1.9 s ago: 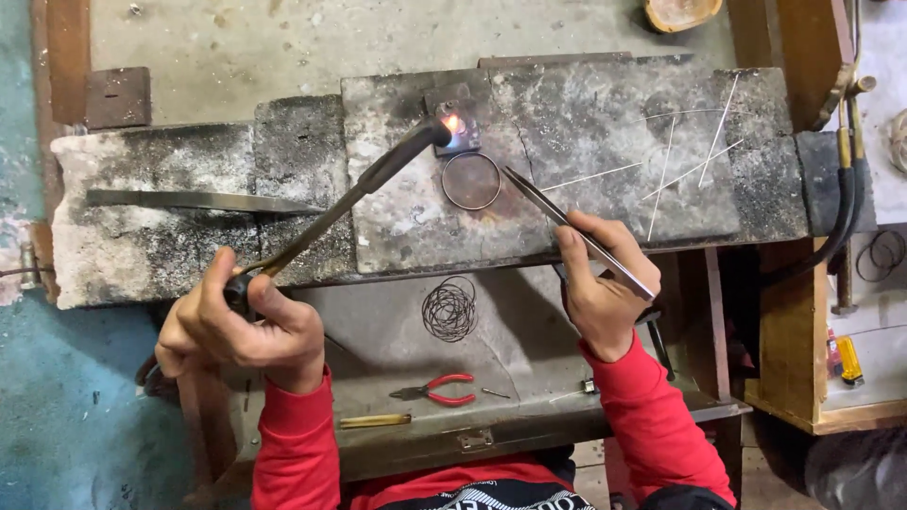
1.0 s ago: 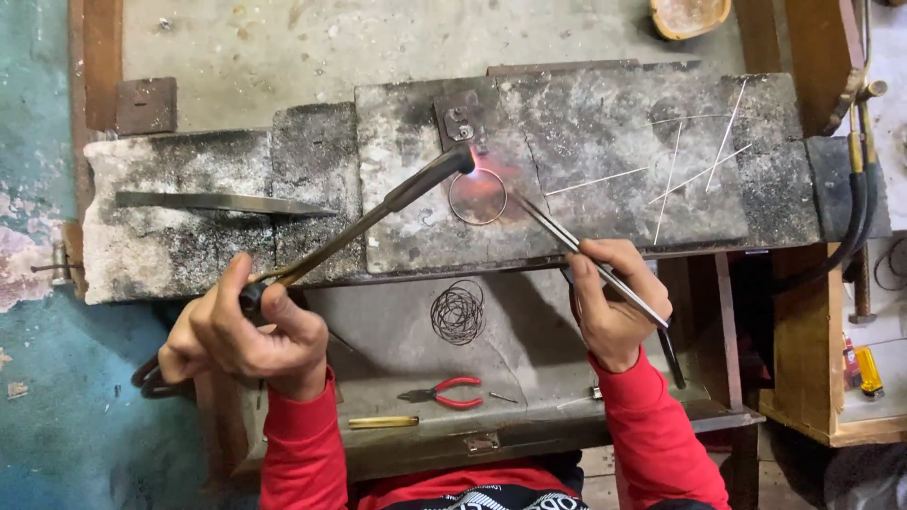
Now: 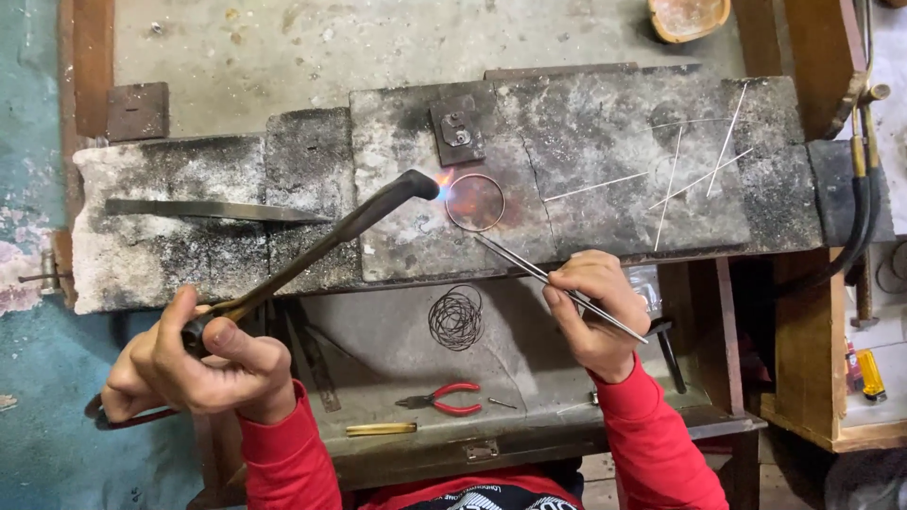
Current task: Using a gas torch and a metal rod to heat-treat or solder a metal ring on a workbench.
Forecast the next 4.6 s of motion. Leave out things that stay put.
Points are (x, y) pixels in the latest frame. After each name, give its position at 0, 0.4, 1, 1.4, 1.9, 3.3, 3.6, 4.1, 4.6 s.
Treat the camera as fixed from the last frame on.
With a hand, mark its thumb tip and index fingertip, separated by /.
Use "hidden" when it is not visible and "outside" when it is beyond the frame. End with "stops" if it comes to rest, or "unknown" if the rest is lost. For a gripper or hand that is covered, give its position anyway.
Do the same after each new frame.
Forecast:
gas torch: (320, 248) (342, 261) (335, 261) (321, 258) (310, 249) (387, 230) (362, 239) (371, 225) (251, 222)
long metal tweezers: (561, 288) (554, 286) (557, 287) (556, 286) (555, 286) (553, 286) (563, 287) (566, 286) (585, 250)
left hand: (205, 332)/(192, 295) (224, 325)/(216, 288) (216, 327)/(208, 293) (203, 328)/(193, 296) (207, 334)/(181, 295) (287, 289)/(270, 258) (257, 295)/(247, 267) (276, 290)/(260, 258) (171, 316)/(163, 282)
right hand: (549, 288)/(554, 282) (546, 285)/(552, 281) (548, 285)/(552, 281) (548, 286)/(553, 282) (548, 287)/(553, 281) (546, 286)/(550, 282) (552, 286)/(558, 282) (558, 285)/(564, 279) (579, 248)/(585, 240)

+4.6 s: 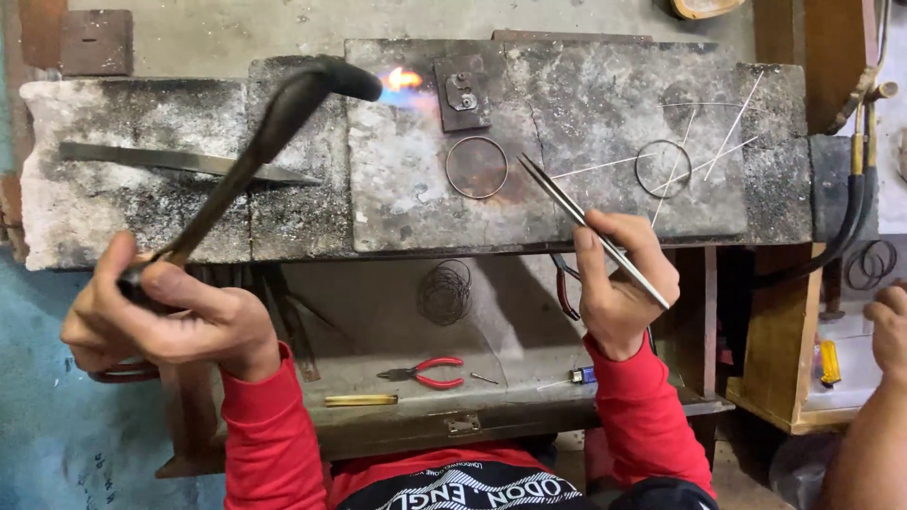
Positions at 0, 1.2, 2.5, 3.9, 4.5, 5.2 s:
gas torch: (238, 177) (248, 189) (246, 195) (260, 203) (299, 195) (349, 173)
long metal tweezers: (594, 231) (687, 293) (759, 213) (606, 206) (590, 211) (606, 238)
thin metal ring: hidden hidden (673, 161) (484, 175) (480, 181) (476, 164)
left hand: (147, 279)/(135, 239) (160, 282)/(150, 246) (158, 287)/(148, 246) (151, 281)/(149, 241) (192, 273)/(180, 235) (219, 252)/(194, 200)
right hand: (588, 228)/(595, 220) (681, 286)/(684, 277) (751, 196)/(754, 192) (585, 204)/(591, 191) (581, 209)/(583, 202) (593, 236)/(605, 221)

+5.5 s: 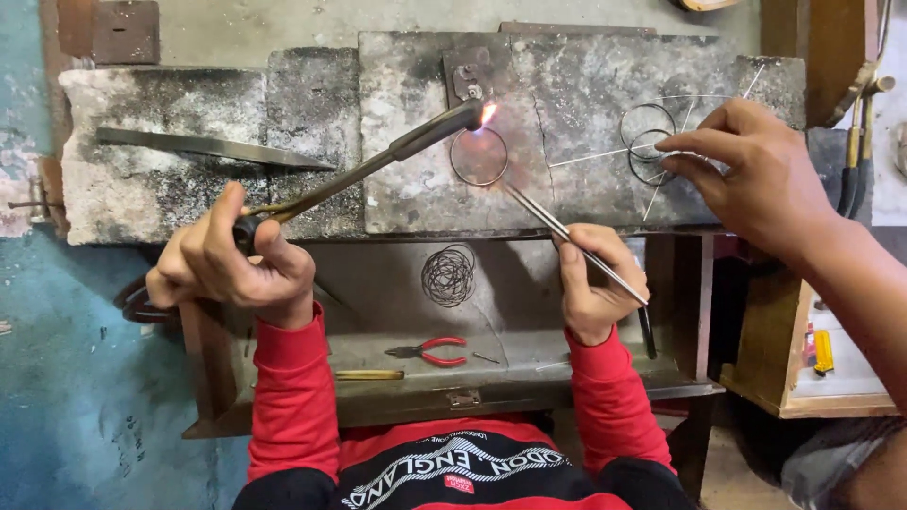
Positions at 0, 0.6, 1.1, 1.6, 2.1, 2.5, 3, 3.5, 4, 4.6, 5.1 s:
gas torch: (363, 171) (361, 162) (356, 171) (331, 183) (321, 178) (323, 189) (329, 192) (321, 181) (315, 188) stops
long metal tweezers: (575, 244) (560, 245) (559, 242) stops
left hand: (268, 234)/(235, 190) (270, 226)/(245, 193) (257, 237)/(232, 202) (214, 247)/(204, 213) (221, 246)/(203, 213) (211, 247)/(199, 218) (215, 249)/(207, 218) (221, 248)/(200, 215) (211, 254)/(195, 220) (210, 254)/(199, 221) (214, 257)/(190, 214)
right hand: (570, 243)/(573, 235) (559, 246)/(563, 243) (558, 245)/(562, 239) stops

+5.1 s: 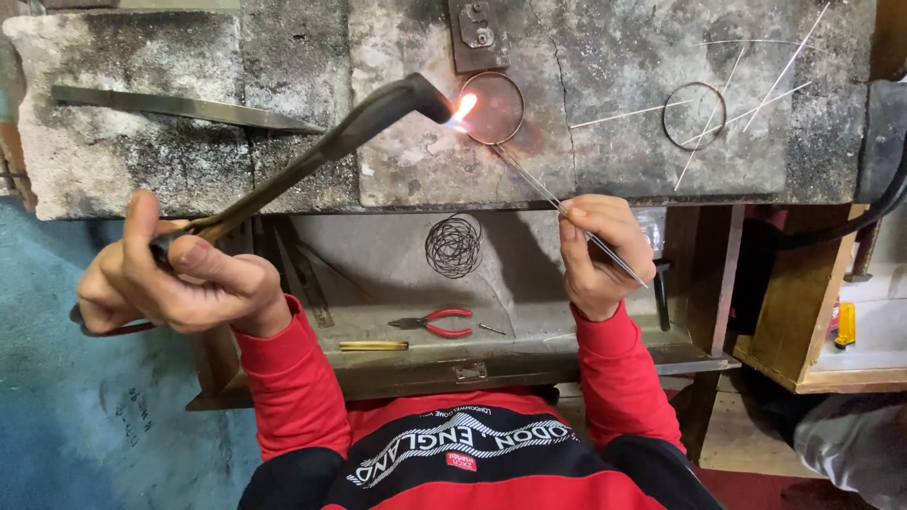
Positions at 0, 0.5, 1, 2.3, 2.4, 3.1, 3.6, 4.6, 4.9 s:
gas torch: (300, 167) (310, 174) (321, 182) (311, 156) (308, 160) (321, 180) (325, 174) (370, 132) (375, 140)
left hand: (176, 252)/(150, 198) (180, 249)/(159, 198) (192, 252)/(172, 198) (203, 247)/(157, 196) (200, 251)/(157, 199) (194, 261)/(162, 203) (198, 250)/(167, 195) (265, 214)/(227, 164) (267, 215)/(230, 166)

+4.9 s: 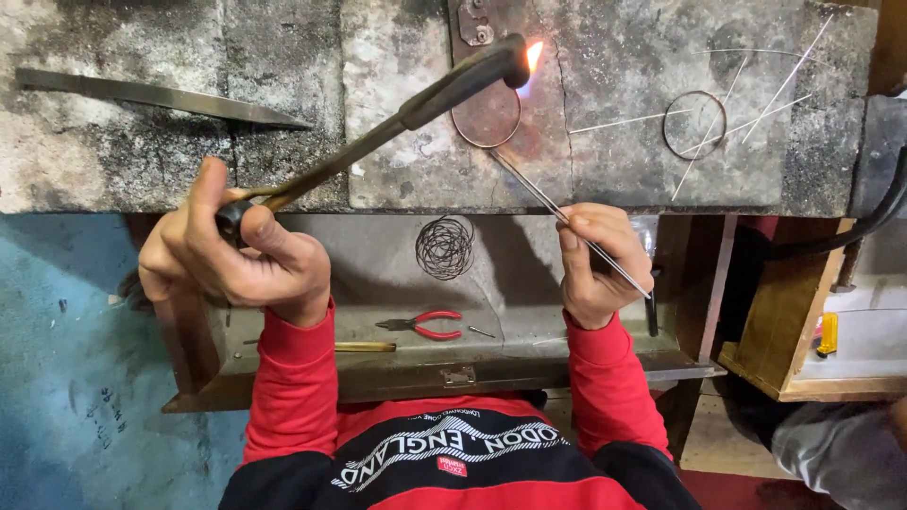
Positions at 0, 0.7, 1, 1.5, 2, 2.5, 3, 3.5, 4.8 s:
gas torch: (368, 142) (357, 131) (367, 146) (365, 170) (348, 177) (341, 136) (374, 150) (356, 178) (356, 160)
left hand: (250, 221)/(210, 165) (239, 217)/(203, 163) (242, 229)/(209, 168) (237, 244)/(211, 185) (211, 253)/(186, 194) (225, 236)/(191, 183) (250, 231)/(223, 176) (225, 252)/(202, 195) (233, 239)/(203, 182)

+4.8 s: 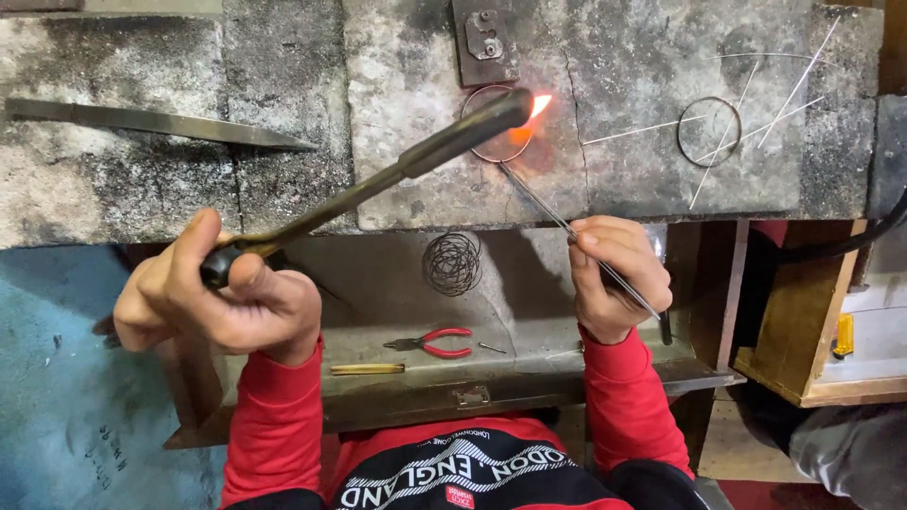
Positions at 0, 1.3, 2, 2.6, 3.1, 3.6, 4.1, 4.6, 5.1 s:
gas torch: (368, 187) (342, 214) (306, 211) (239, 179) (236, 201) (229, 200) (294, 197) (200, 199) (226, 201)
long metal tweezers: (580, 241) (578, 240) (579, 240) (611, 238) (630, 199) (637, 248) (609, 240) (628, 217) (622, 202)
thin metal ring: (497, 123) (497, 123) (497, 123) (497, 123) (495, 123) (519, 137) (519, 137) (502, 144) (503, 143)
left hand: (242, 280)/(207, 217) (202, 299)/(186, 240) (164, 297)/(146, 243) (114, 291)/(95, 240) (106, 310)/(79, 247) (115, 305)/(97, 250) (168, 288)/(145, 236) (108, 302)/(86, 249) (111, 308)/(90, 244)
right hand: (577, 242)/(585, 244) (577, 242)/(584, 244) (574, 244)/(584, 243) (603, 241)/(615, 228) (609, 202)/(617, 192) (615, 244)/(626, 232) (596, 238)/(602, 234) (622, 224)/(632, 209) (615, 198)/(613, 195)

